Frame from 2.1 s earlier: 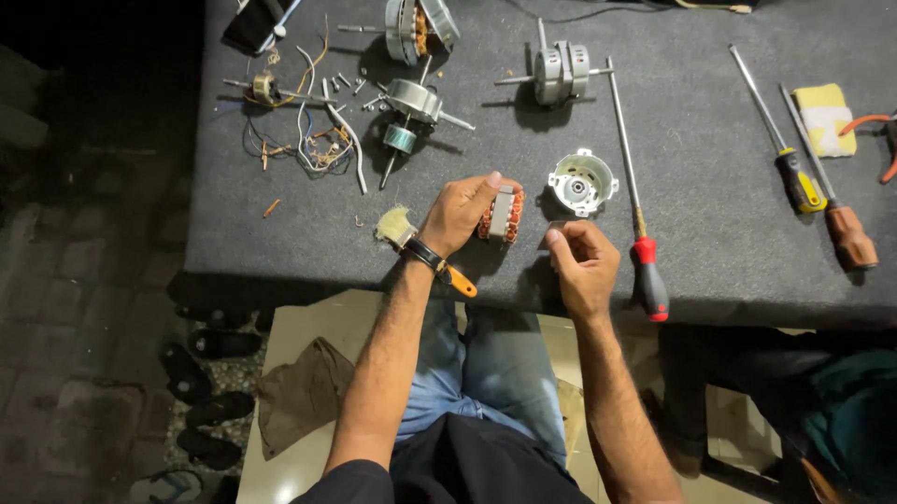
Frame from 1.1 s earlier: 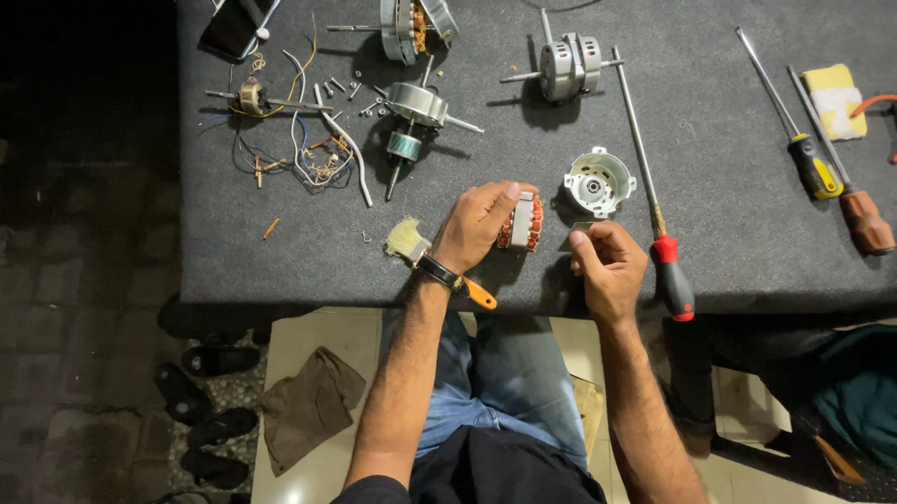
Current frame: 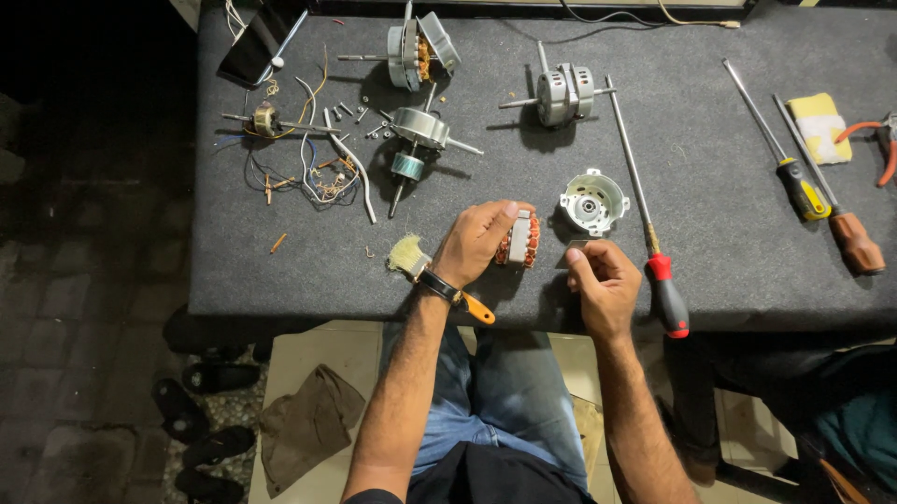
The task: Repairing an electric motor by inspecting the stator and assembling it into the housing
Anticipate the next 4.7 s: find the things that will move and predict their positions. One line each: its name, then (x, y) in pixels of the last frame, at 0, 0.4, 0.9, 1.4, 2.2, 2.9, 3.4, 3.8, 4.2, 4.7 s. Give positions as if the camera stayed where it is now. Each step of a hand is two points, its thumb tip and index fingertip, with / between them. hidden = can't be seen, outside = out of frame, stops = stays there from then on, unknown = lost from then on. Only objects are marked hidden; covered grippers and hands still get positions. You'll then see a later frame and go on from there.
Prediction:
copper-wound stator: (520, 237) (519, 236) (521, 234) (522, 234) (515, 232) (515, 232) (515, 232) (509, 187) (520, 146) (502, 122)
small piece of sandpaper: (573, 248) (575, 250) (577, 251) (571, 252) (571, 244) (568, 246) (573, 247) (577, 238) (565, 80) (515, 93)
rotor with silver end cover: (416, 137) (416, 137) (416, 137) (416, 137) (416, 137) (416, 137) (416, 137) (416, 137) (414, 136) (393, 130)
left hand: (517, 208)/(538, 211) (508, 206)/(536, 208) (506, 202)/(532, 206) (511, 202)/(533, 200) (469, 320)/(526, 332) (606, 417)/(673, 420) (519, 275)/(487, 189) (523, 225)/(515, 160) (540, 180)/(530, 120) (524, 155)/(512, 92)
right hand: (572, 251)/(573, 256) (576, 253)/(576, 255) (578, 254)/(576, 255) (573, 255)/(572, 253) (574, 246)/(574, 244) (572, 246)/(571, 246) (575, 249)/(575, 246) (582, 240)/(582, 237) (563, 80)/(567, 75) (512, 92)/(517, 96)

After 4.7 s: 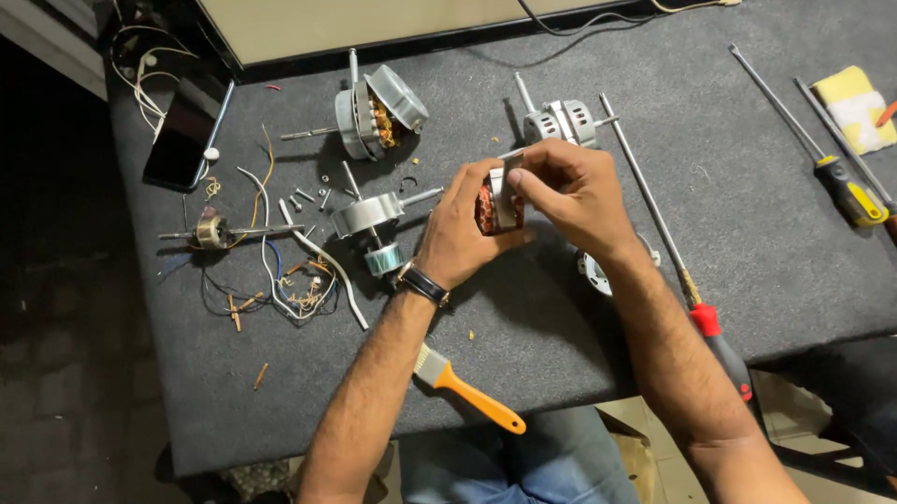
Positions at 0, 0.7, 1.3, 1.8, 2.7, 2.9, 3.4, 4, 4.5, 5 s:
right hand: (508, 171)/(514, 175) (507, 166)/(506, 165) (503, 183)/(507, 185) (519, 184)/(514, 179) (519, 194)/(509, 184) (521, 185)/(514, 182) (524, 197)/(516, 190) (497, 184)/(499, 186) stops

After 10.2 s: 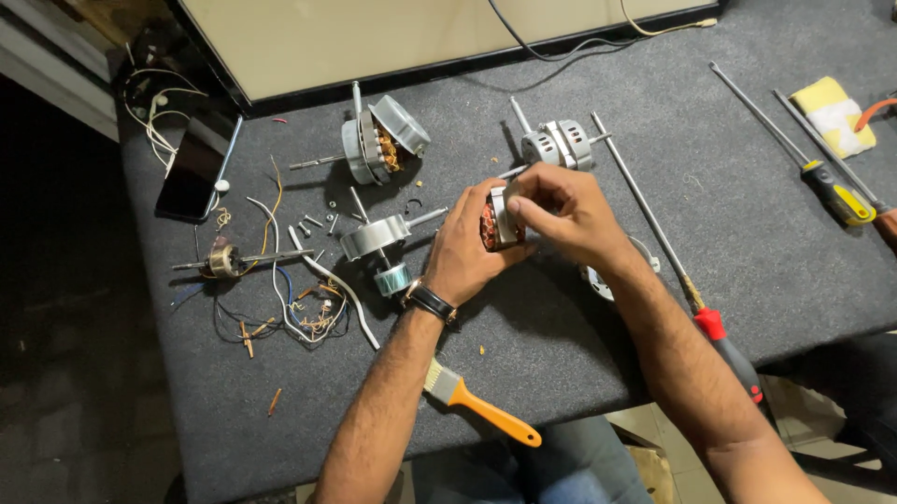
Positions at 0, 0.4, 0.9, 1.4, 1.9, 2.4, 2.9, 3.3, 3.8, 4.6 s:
copper-wound stator: (502, 218) (499, 216) (503, 219) (499, 219) (512, 234) (503, 230) stops
small piece of sandpaper: (513, 197) (512, 203) (528, 207) (540, 181) (555, 171) (519, 185) (515, 193) (513, 217) stops
left hand: (534, 249)/(506, 179) (533, 247)/(503, 177) (536, 251)/(507, 181) (533, 251)/(507, 184) (540, 272)/(507, 173) (528, 264)/(510, 194) stops
right hand: (507, 200)/(511, 205) (508, 208)/(514, 211) (525, 205)/(532, 208) (538, 181)/(544, 186) (552, 170)/(555, 172) (519, 189)/(517, 184) (505, 197)/(508, 198) (504, 222)/(512, 224) stops

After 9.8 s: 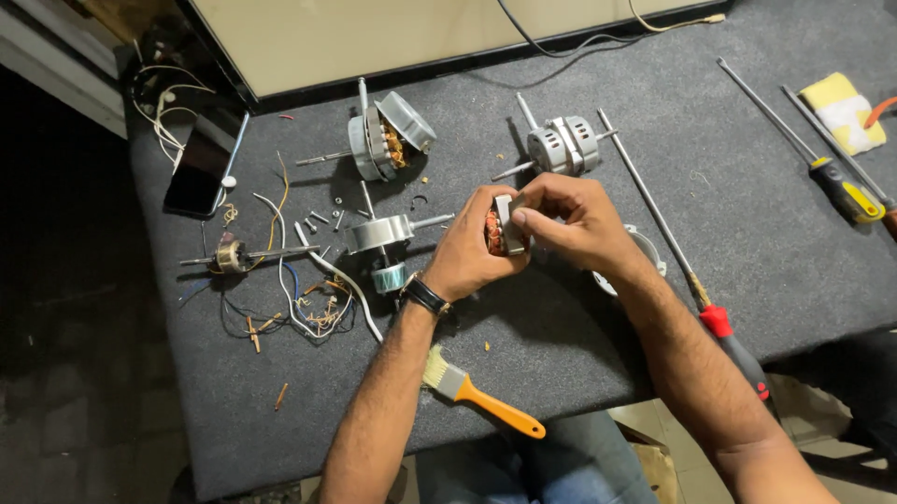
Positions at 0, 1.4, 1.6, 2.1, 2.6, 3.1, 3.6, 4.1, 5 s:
copper-wound stator: (506, 225) (505, 227) (505, 228) (506, 226) (505, 241) (506, 250) (508, 241) (508, 234) (507, 233)
small piece of sandpaper: (517, 210) (516, 221) (518, 214) (531, 206) (543, 182) (545, 182) (531, 200) (519, 205) (515, 218)
left hand: (526, 261)/(519, 195) (527, 260)/(519, 197) (527, 260)/(520, 196) (528, 265)/(519, 200) (522, 224)/(527, 206) (503, 204)/(534, 222) (499, 199)/(529, 204) (489, 198)/(516, 202) (490, 195)/(518, 201)
right hand: (516, 213)/(517, 213) (512, 227)/(518, 229) (514, 220)/(518, 221) (526, 210)/(532, 211) (538, 186)/(543, 189) (541, 183)/(546, 186) (523, 205)/(528, 205) (517, 208)/(520, 208) (513, 223)/(518, 226)

